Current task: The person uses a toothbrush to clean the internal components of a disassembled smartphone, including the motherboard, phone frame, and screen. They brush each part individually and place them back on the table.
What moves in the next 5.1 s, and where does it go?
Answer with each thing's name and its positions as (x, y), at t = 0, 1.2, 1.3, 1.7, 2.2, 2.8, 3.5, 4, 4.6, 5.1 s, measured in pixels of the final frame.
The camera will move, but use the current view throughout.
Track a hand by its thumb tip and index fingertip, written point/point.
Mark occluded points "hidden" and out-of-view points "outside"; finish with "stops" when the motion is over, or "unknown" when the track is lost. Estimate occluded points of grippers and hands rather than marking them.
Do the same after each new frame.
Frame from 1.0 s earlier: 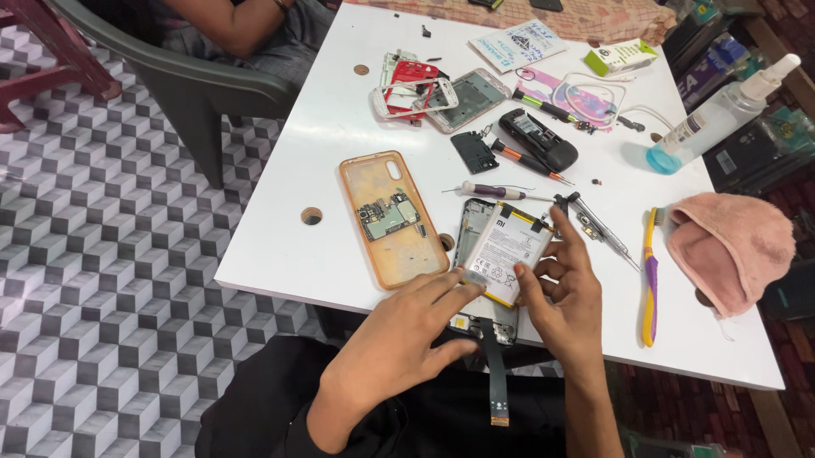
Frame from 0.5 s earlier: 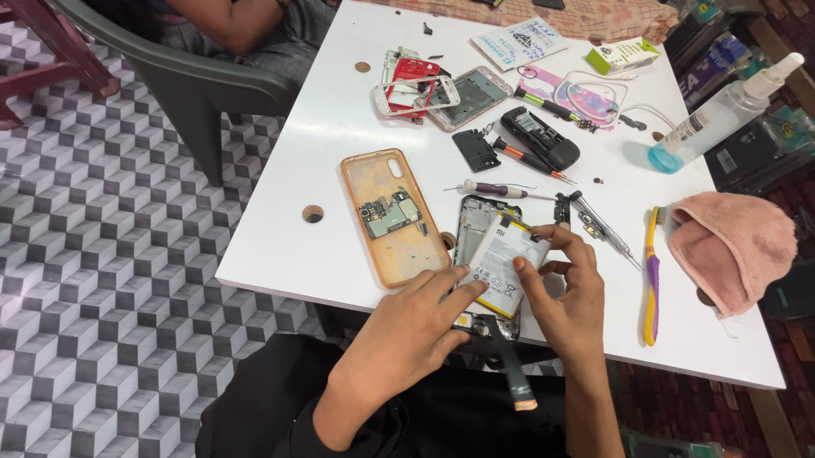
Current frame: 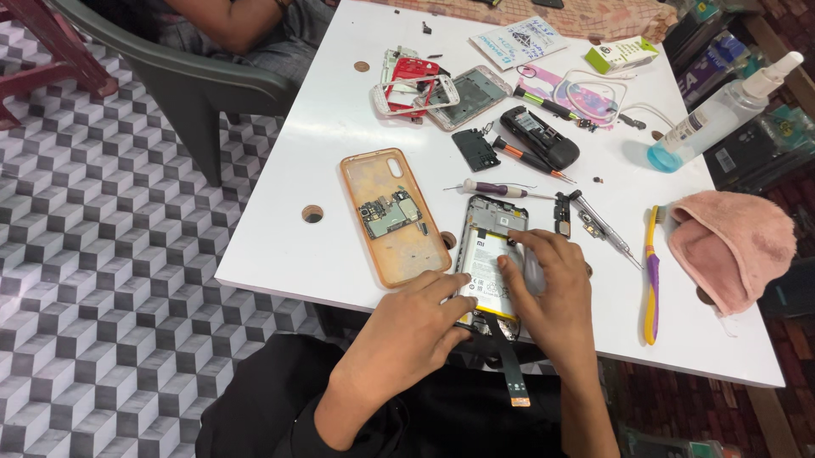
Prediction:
phone motherboard: (390, 214) (390, 214) (390, 214) (390, 214) (396, 216) (400, 220) (405, 197) (502, 169) (495, 194) (491, 194)
left hand: (466, 340)/(473, 304) (471, 310)/(481, 295) (451, 303)/(476, 283) (395, 261)/(411, 237) (393, 243)/(384, 220) (385, 246)/(383, 202) (377, 241)/(384, 200) (343, 234)/(348, 201) (415, 281)/(436, 256) (464, 318)/(480, 293)
right hand: (502, 260)/(512, 235) (519, 258)/(520, 227) (516, 259)/(516, 230) (540, 166)/(529, 146) (418, 243)/(402, 191) (412, 251)/(401, 173) (422, 216)/(411, 166) (520, 182)/(496, 138) (519, 196)/(496, 174) (510, 197)/(493, 175)

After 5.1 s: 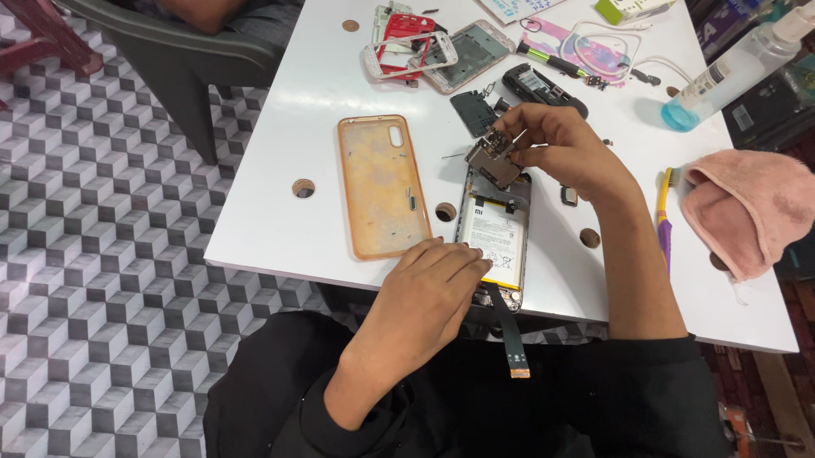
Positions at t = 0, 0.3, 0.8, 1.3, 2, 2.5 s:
phone motherboard: (497, 156) (506, 176) stops
left hand: (471, 290)/(487, 264) (474, 314)/(484, 273) (467, 309)/(481, 271) stops
right hand: (517, 159)/(498, 136) (525, 168)/(492, 147) (524, 176)/(491, 154) (507, 191)/(495, 150) (510, 201)/(487, 156) (512, 207)/(485, 154)

